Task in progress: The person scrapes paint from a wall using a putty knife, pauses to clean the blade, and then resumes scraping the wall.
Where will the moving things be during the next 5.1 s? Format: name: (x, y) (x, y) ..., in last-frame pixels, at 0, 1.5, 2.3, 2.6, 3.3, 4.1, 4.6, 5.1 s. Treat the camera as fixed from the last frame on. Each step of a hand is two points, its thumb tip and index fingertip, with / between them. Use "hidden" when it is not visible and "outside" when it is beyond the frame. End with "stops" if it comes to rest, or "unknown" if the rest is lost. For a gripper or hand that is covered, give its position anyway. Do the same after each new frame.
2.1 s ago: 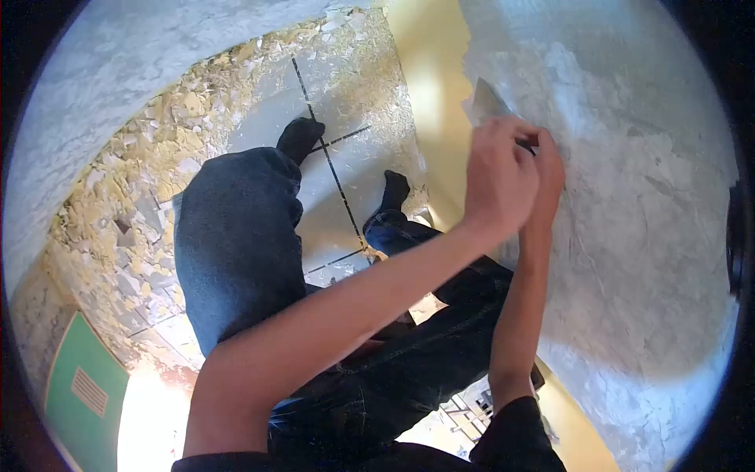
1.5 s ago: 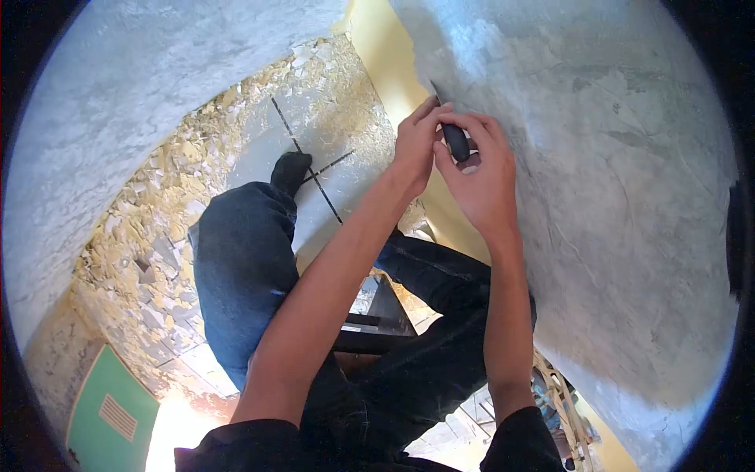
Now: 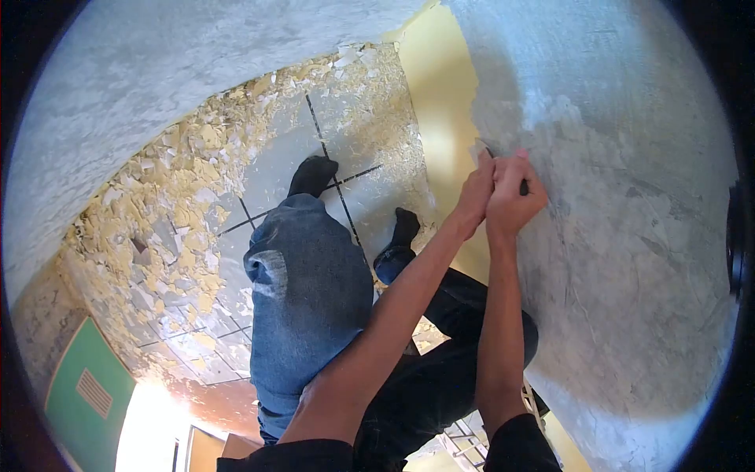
putty knife with black and yellow handle: (501, 165) (495, 166) (503, 164) (497, 162) (484, 162) (470, 218) (315, 174) (340, 150)
left hand: (490, 153)/(508, 172) (492, 154)/(505, 174) (493, 149)/(505, 172) (489, 152)/(503, 170) (488, 153)/(497, 165) (478, 165)/(478, 156) (389, 84)/(397, 38) (413, 61)/(421, 25)
right hand: (512, 152)/(496, 168) (511, 159)/(494, 172) (516, 157)/(498, 163) (513, 158)/(496, 171) (501, 154)/(485, 169) (454, 232)/(454, 236) outside outside

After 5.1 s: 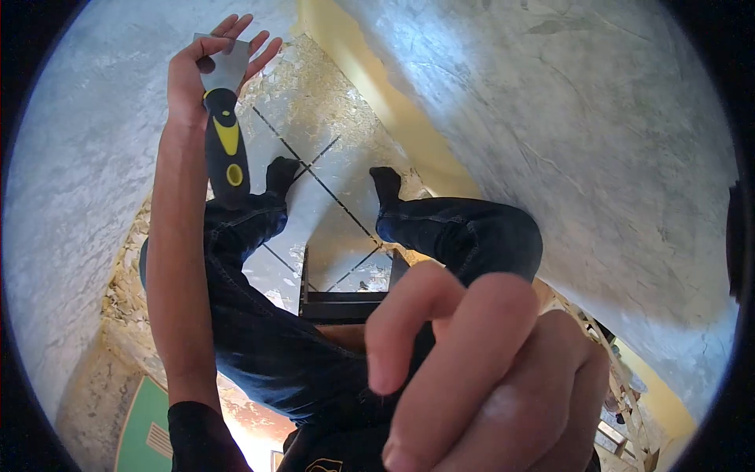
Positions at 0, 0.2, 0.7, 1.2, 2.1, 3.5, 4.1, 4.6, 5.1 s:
putty knife with black and yellow handle: (224, 118) (226, 114) (249, 100) (263, 96) (395, 126) (386, 106) (390, 107) (388, 106) (396, 117)
left hand: (225, 43)/(240, 17) (224, 38)/(238, 12) (240, 26)/(254, 4) (256, 21)/(267, 0) (399, 104)/(402, 107) (401, 121)/(390, 110) (399, 116)/(390, 104) (404, 99)/(384, 106) (391, 99)/(369, 107)
right hand: outside outside/(401, 471) outside (403, 445)/outside (393, 116)/(387, 111) (380, 120)/(380, 113) (377, 112)/(377, 112) (395, 97)/(379, 113) (395, 113)/(394, 102)

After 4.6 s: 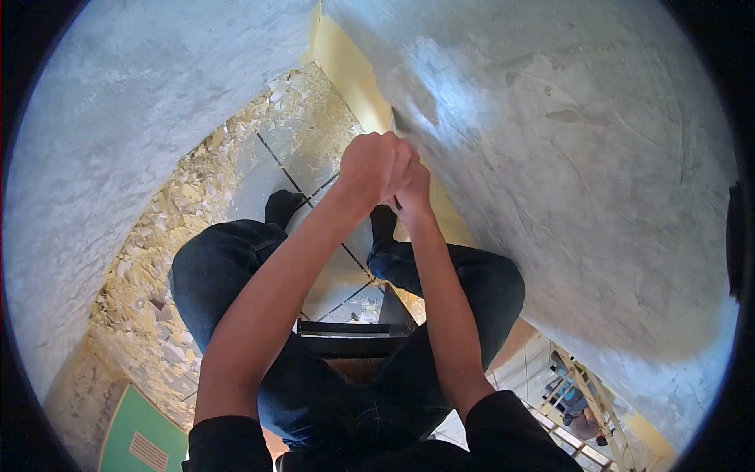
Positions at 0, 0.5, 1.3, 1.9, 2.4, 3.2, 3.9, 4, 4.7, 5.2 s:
left hand: (414, 156)/(394, 161) (402, 154)/(379, 160) (400, 163)/(393, 151) (408, 164)/(401, 150) (405, 158)/(396, 142) (412, 166)/(404, 157) (410, 169)/(407, 166) (412, 170)/(409, 166) (413, 170)/(406, 163) (414, 172)/(411, 160)
right hand: (404, 149)/(386, 163) (402, 164)/(401, 151) (400, 164)/(400, 151) (398, 170)/(400, 152) (392, 167)/(396, 150) (393, 165)/(396, 152) (398, 166)/(394, 159) stops

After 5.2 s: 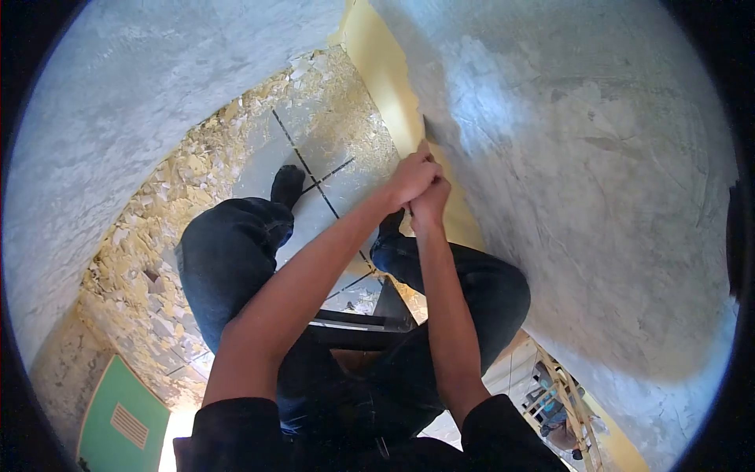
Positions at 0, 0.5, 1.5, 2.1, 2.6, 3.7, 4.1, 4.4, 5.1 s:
putty knife with black and yellow handle: (422, 160) (421, 160) (413, 158) (411, 155) (421, 154) (419, 147) (420, 148) (416, 141) (408, 126)
left hand: (436, 169)/(432, 157) (431, 168)/(431, 166) (432, 169)/(427, 156) (430, 160)/(420, 149) (431, 151)/(432, 161) (430, 142)/(433, 150) (429, 140)/(432, 150) (428, 140)/(430, 144) (423, 129)/(426, 137)
right hand: (414, 161)/(412, 154) (411, 161)/(410, 154) (415, 157)/(412, 157) (406, 160)/(404, 160) (416, 153)/(409, 156) (422, 143)/(411, 146) (421, 145)/(411, 145) (419, 138)/(411, 139) (412, 126)/(407, 126)

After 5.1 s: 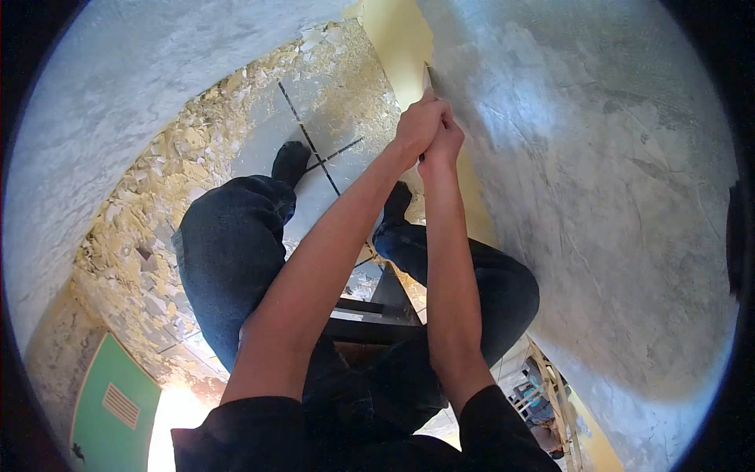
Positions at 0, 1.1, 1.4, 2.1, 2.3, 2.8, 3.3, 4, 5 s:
putty knife with black and yellow handle: (429, 110) (421, 145) (454, 162) (448, 136) (451, 140) (447, 147) (448, 155) (440, 145) (437, 136)
left hand: (446, 115)/(448, 124) (442, 131)/(432, 128) (459, 181)/(441, 157) (445, 168)/(445, 121) (440, 159)/(425, 141) (438, 142)/(430, 136) (450, 140)/(444, 134) (439, 134)/(445, 144) (443, 133)/(451, 143)
right hand: (433, 111)/(427, 110) (420, 140)/(414, 133) (447, 151)/(449, 129) (447, 133)/(442, 127) (444, 139)/(447, 130) (447, 147)/(445, 137) (456, 149)/(444, 141) (443, 138)/(431, 129) (441, 132)/(432, 126)

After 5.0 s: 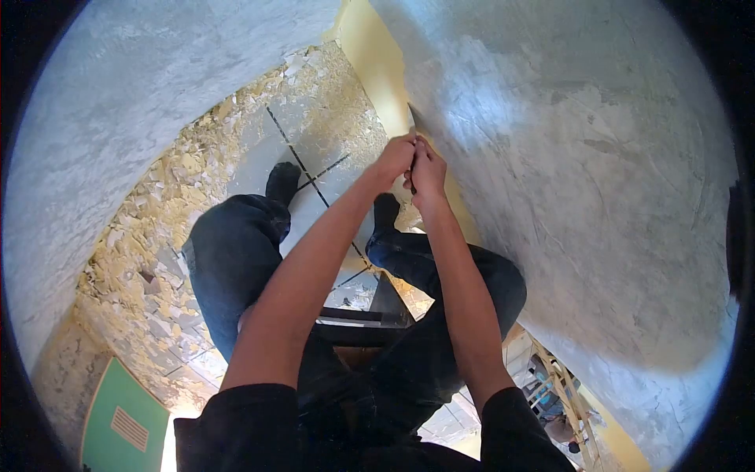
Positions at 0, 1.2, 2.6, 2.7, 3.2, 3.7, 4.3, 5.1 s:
left hand: (419, 143)/(428, 151) (413, 126)/(420, 149) (413, 125)/(421, 144) (412, 122)/(420, 147) (413, 121)/(421, 146) (414, 115)/(425, 139) (413, 127)/(421, 141) (414, 125)/(419, 144)

